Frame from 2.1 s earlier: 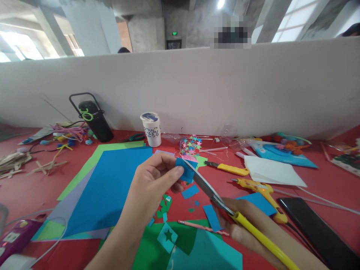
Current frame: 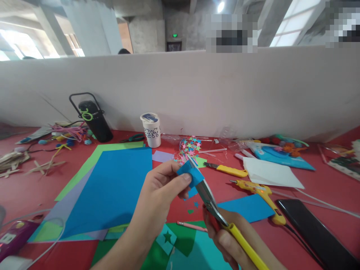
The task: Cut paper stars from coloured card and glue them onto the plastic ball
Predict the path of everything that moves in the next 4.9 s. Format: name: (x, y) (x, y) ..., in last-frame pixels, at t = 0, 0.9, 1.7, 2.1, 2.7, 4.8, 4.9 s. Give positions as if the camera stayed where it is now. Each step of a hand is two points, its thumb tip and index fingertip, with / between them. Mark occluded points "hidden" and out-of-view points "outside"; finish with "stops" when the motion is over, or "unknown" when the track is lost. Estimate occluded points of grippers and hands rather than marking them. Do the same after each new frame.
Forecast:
small blue card piece: (191, 173) (191, 174) (171, 156) (169, 158) (173, 161) (176, 165) (176, 165)
left hand: (192, 174)/(190, 178) (192, 174)/(189, 180) (175, 161)/(172, 171) (173, 165)/(171, 171) (177, 168)/(177, 173) (181, 173)/(178, 178) (181, 172)/(177, 177)

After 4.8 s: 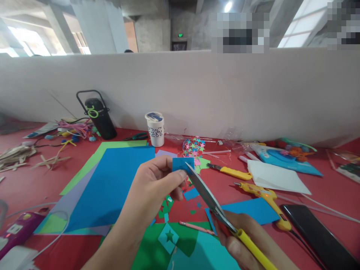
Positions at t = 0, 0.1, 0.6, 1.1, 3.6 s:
left hand: (188, 172)/(185, 177) (188, 171)/(184, 176) (188, 171)/(185, 176) (185, 167)/(182, 174) (190, 165)/(187, 172)

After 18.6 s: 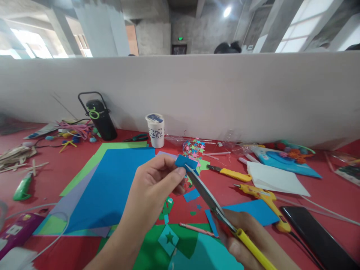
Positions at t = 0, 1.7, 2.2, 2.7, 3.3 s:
left hand: (185, 168)/(183, 175) (194, 172)/(191, 179) (193, 173)/(193, 180) (193, 173)/(192, 178) (194, 170)/(188, 177)

